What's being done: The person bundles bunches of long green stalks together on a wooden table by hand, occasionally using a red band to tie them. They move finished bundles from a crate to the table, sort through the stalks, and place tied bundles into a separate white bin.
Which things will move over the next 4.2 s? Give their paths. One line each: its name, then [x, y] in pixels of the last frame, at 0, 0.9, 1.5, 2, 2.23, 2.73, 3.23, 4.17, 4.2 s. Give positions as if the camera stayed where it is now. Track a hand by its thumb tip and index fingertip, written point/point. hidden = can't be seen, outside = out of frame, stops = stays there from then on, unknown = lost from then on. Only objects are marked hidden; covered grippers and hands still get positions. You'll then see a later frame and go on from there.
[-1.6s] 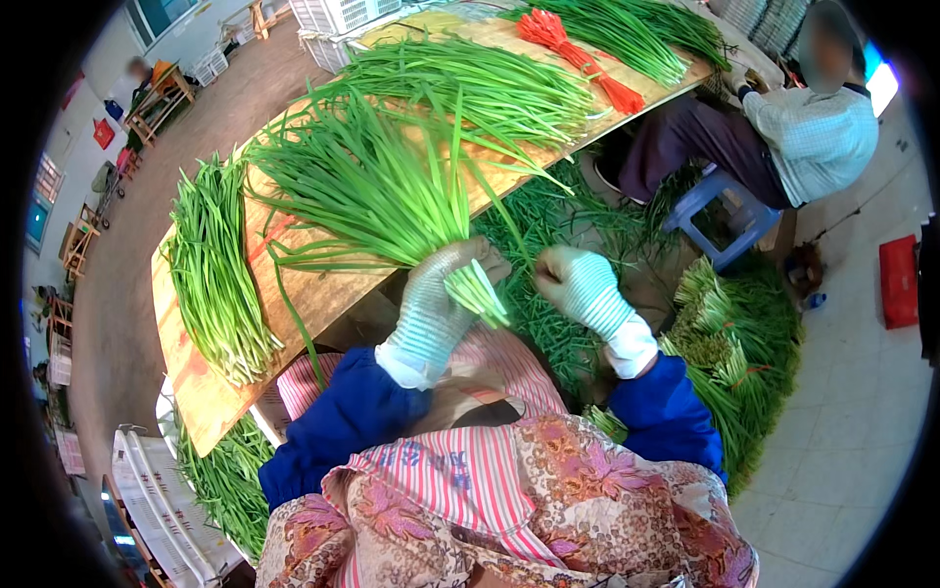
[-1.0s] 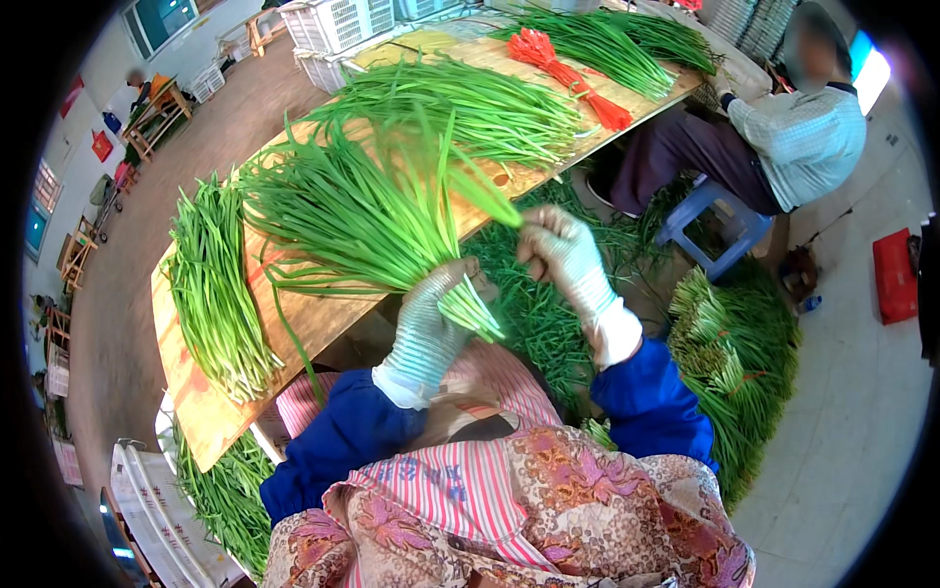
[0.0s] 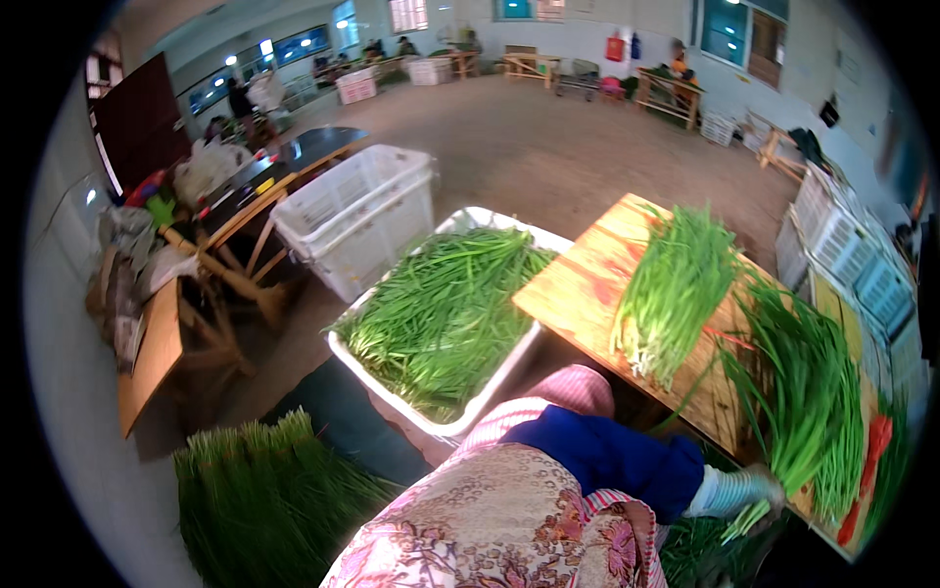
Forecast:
large bunch of green stalks: [801, 397] [822, 386] [831, 329] [827, 328] [828, 318] [813, 326] [705, 279] [674, 303] [671, 303]
left hand: [779, 506]/[772, 508] [742, 486]/[757, 466] [811, 393]/[824, 314] [828, 377]/[830, 364] [827, 373]/[828, 353] [831, 357]/[831, 345] [723, 262]/[697, 278] [688, 344]/[702, 339] [685, 344]/[701, 339]
right hand: [748, 546]/[752, 534] [832, 388]/[823, 349] [826, 343]/[831, 319] [853, 315]/[848, 293] [851, 299]/[848, 279] [851, 288]/[843, 267] [730, 223]/[717, 222] [690, 244]/[694, 241] [658, 255]/[660, 251]

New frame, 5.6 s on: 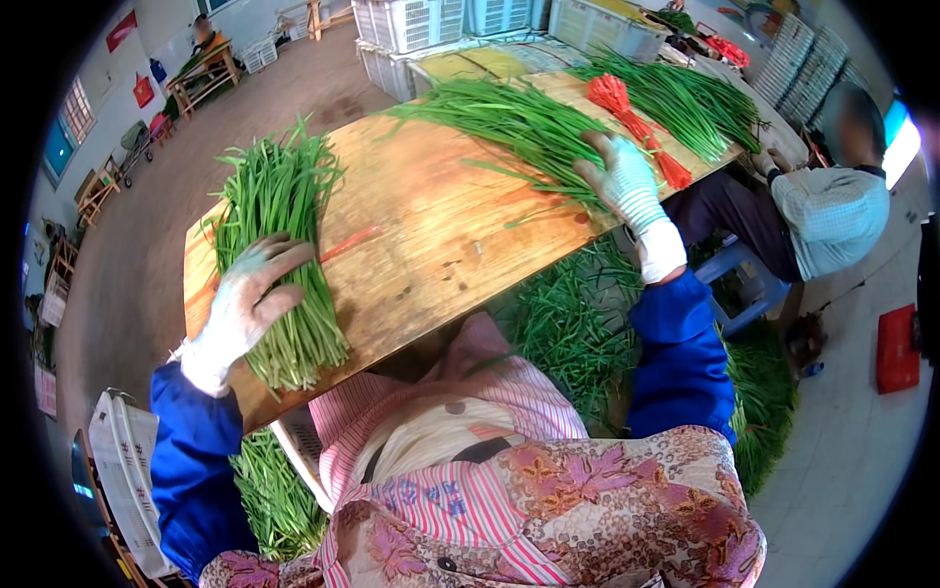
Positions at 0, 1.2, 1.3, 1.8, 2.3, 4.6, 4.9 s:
loose pile of green stalks: [514, 125] [534, 140] [527, 142] [518, 152] [537, 152] stops
left hand: [300, 297]/[304, 251] [550, 218]/[555, 196] [538, 201]/[543, 174] [503, 218]/[509, 205] [473, 229]/[473, 210] [505, 217]/[523, 201] [454, 192]/[459, 173]
right hand: [578, 163]/[588, 138] [602, 166]/[606, 153] [604, 163]/[613, 151] [614, 195]/[593, 177] [544, 251]/[547, 238] [601, 296]/[591, 289] [507, 243]/[521, 236]

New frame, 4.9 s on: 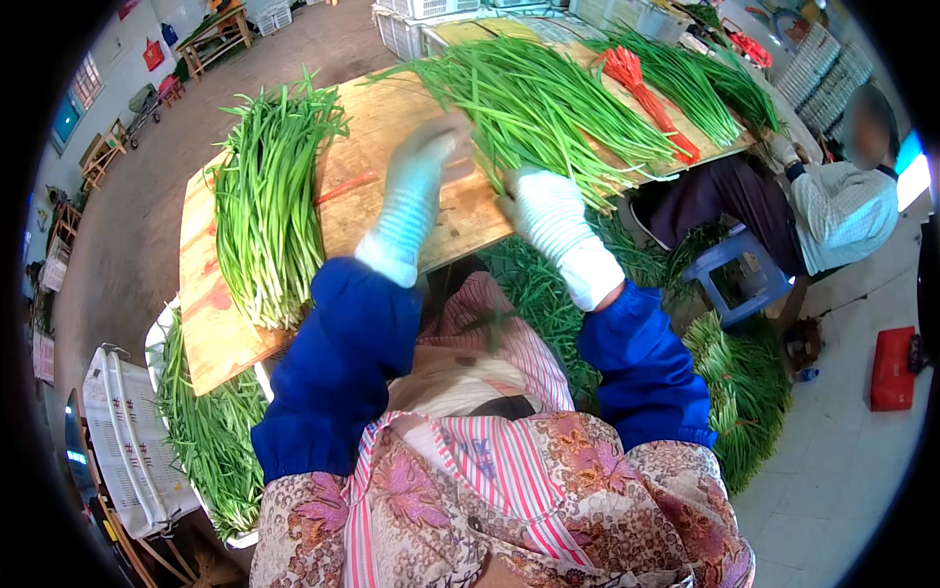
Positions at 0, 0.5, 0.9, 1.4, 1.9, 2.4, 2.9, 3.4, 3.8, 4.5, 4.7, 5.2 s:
small bunch of green stalks: hidden [479, 174] [441, 169] [481, 176] [462, 168] [464, 167] [465, 162] [453, 158] [452, 165] [480, 182] [471, 186] [443, 111]
left hand: [451, 140]/[457, 124] [492, 171]/[512, 175] [459, 173]/[464, 176] [518, 214]/[526, 217] [484, 188]/[506, 192] [496, 189]/[510, 194] [508, 178]/[516, 182] [494, 186]/[512, 187] [496, 195]/[513, 194] [532, 222]/[547, 217] [529, 222]/[540, 214] [447, 123]/[489, 114]
right hand: [502, 197]/[518, 191] [527, 273]/[527, 263] [553, 201]/[552, 187] [546, 234]/[544, 225] [577, 238]/[588, 230] [543, 264]/[551, 259] [563, 228]/[575, 230] [594, 179]/[602, 177] [595, 184]/[601, 179] [546, 244]/[541, 243] [561, 252]/[560, 251] [592, 191]/[600, 190]

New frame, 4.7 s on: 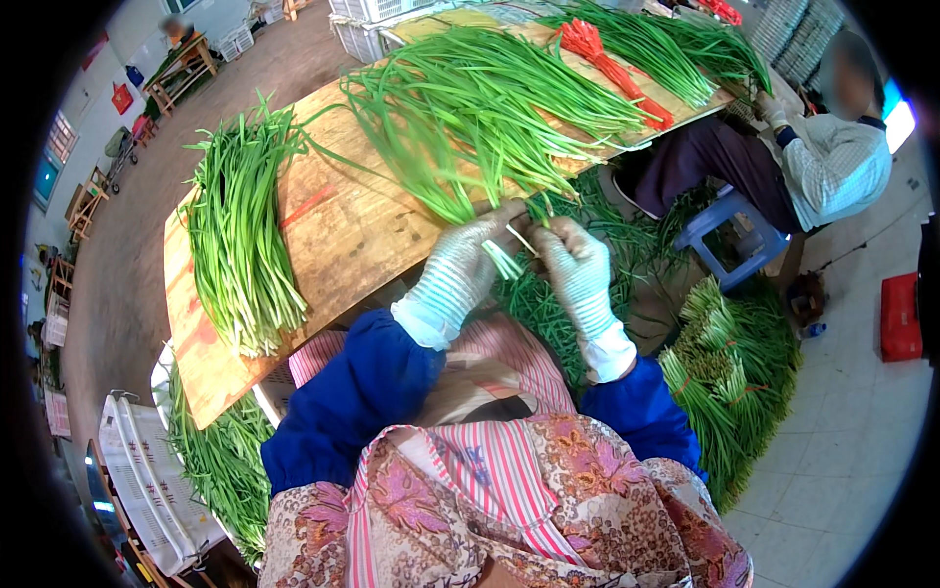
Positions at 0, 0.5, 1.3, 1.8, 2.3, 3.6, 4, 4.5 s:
small bunch of green stalks: [436, 184] [384, 113] [411, 176] [422, 179] [397, 172] [413, 187] [408, 189] [431, 196]
left hand: [499, 213]/[510, 203] [389, 126]/[433, 108] [486, 196]/[500, 193] [498, 209]/[512, 200] [463, 210]/[482, 210] [462, 229]/[482, 224] [460, 236]/[475, 231] [505, 239]/[515, 235]
right hand: [538, 239]/[537, 239] [565, 172]/[573, 170] [535, 208]/[537, 197] [517, 236]/[514, 234] [572, 293]/[571, 284] [592, 281]/[591, 274] [525, 231]/[532, 205] [530, 256]/[527, 252]

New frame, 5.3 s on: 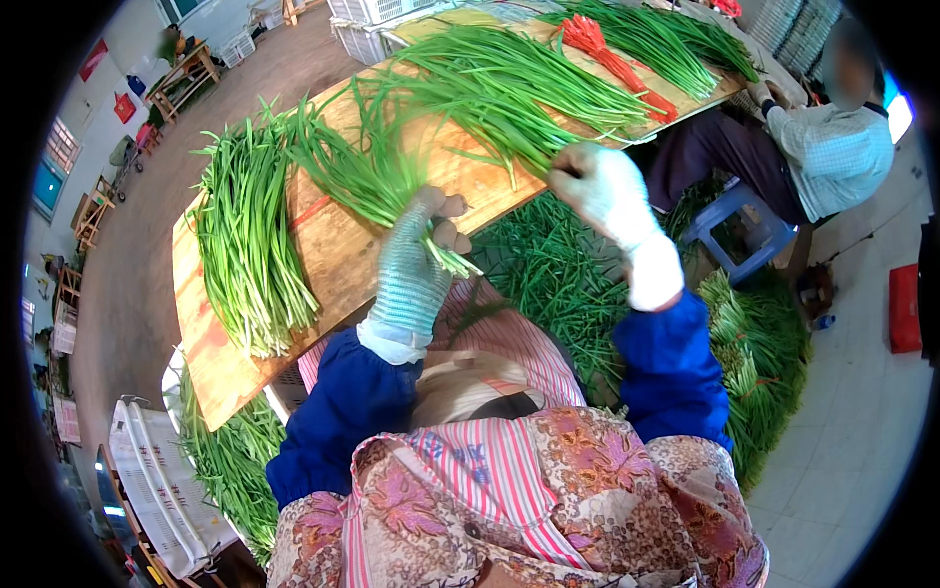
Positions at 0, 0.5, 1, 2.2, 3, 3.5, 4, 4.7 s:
small bunch of green stalks: [374, 179] [382, 169] [440, 189] [438, 200] [380, 151] [417, 173] [452, 190] [445, 197]
left hand: [429, 197]/[438, 196] [431, 186]/[442, 182] [508, 231]/[515, 235] [511, 256]/[512, 248] [425, 164]/[442, 156] [485, 205]/[498, 203] [519, 233]/[523, 230] [502, 245]/[513, 229]
right hand: [558, 186]/[565, 185] [514, 176]/[530, 173] [545, 265]/[555, 257] [529, 275]/[533, 271] [478, 217]/[487, 196] [600, 206]/[597, 196] [537, 257]/[533, 247] [525, 261]/[518, 264]

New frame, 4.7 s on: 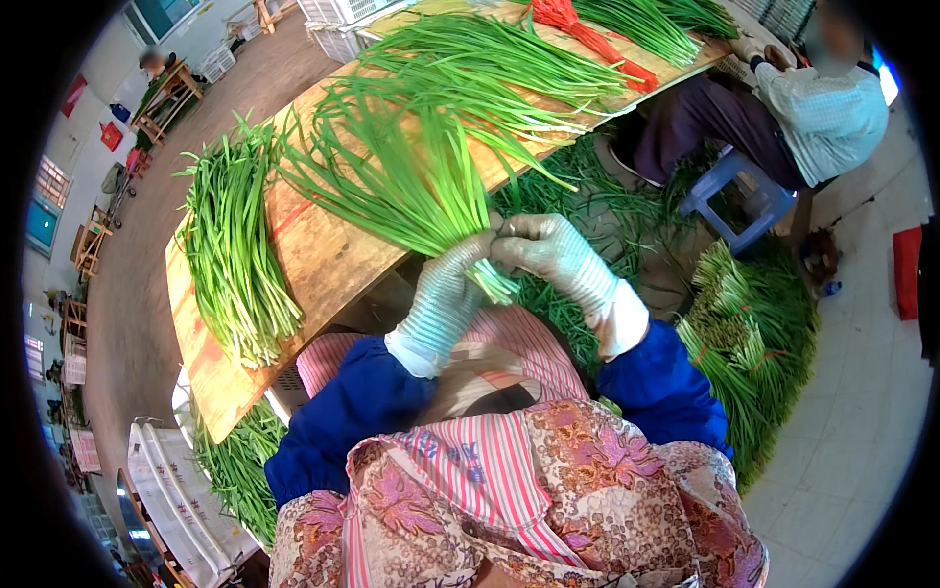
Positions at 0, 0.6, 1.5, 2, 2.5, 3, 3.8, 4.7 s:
small bunch of green stalks: [416, 191] [351, 161] [407, 188] [373, 179] [367, 159] [383, 160] [396, 151] [371, 140]
left hand: [478, 235]/[490, 216] [408, 179]/[427, 169] [495, 223]/[499, 218] [435, 192]/[451, 184] [427, 159]/[439, 154] [447, 172]/[456, 170] [462, 183]/[476, 186] [430, 167]/[449, 169]
right hand: [503, 248]/[497, 253] [549, 207]/[544, 205] [515, 227]/[512, 228] [514, 212]/[526, 206] [548, 139]/[552, 110] [543, 156]/[554, 152] [524, 174]/[532, 159] [568, 123]/[564, 113]

